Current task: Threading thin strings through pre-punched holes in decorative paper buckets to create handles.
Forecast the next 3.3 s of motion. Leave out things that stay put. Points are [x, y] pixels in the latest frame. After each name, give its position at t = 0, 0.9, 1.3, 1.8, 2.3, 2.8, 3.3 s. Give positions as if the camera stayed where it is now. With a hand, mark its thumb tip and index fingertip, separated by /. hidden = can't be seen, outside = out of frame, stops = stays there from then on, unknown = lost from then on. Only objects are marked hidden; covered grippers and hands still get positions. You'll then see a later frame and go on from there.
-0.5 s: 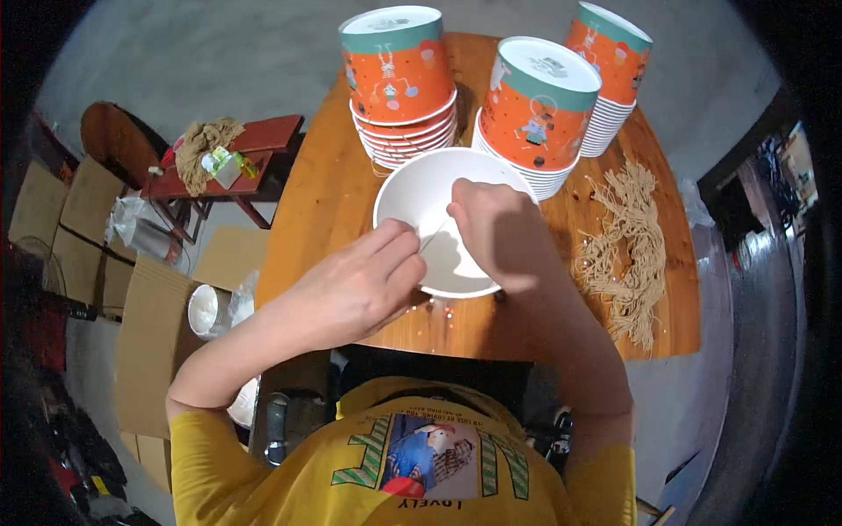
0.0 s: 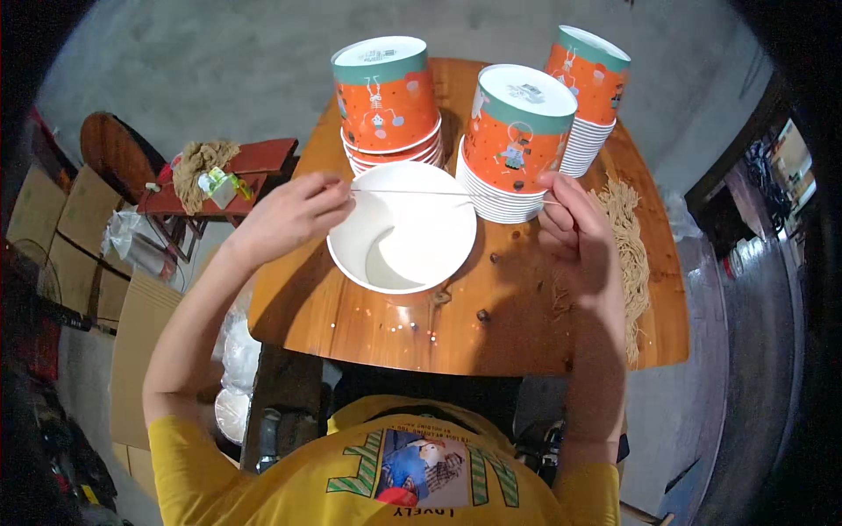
thin beige string: [454, 195] [461, 216] [473, 219] stops
left hand: [327, 217]/[344, 202] [447, 315]/[461, 299] [463, 301]/[485, 276] [438, 257]/[436, 244] [439, 259]/[438, 245] [446, 249]/[439, 248] [460, 251]/[459, 241]
right hand: [554, 180]/[538, 180] [510, 251]/[508, 232] [483, 286]/[475, 277] [478, 283]/[487, 278] [468, 275]/[477, 271] [469, 269]/[477, 262] [463, 261]/[470, 252]

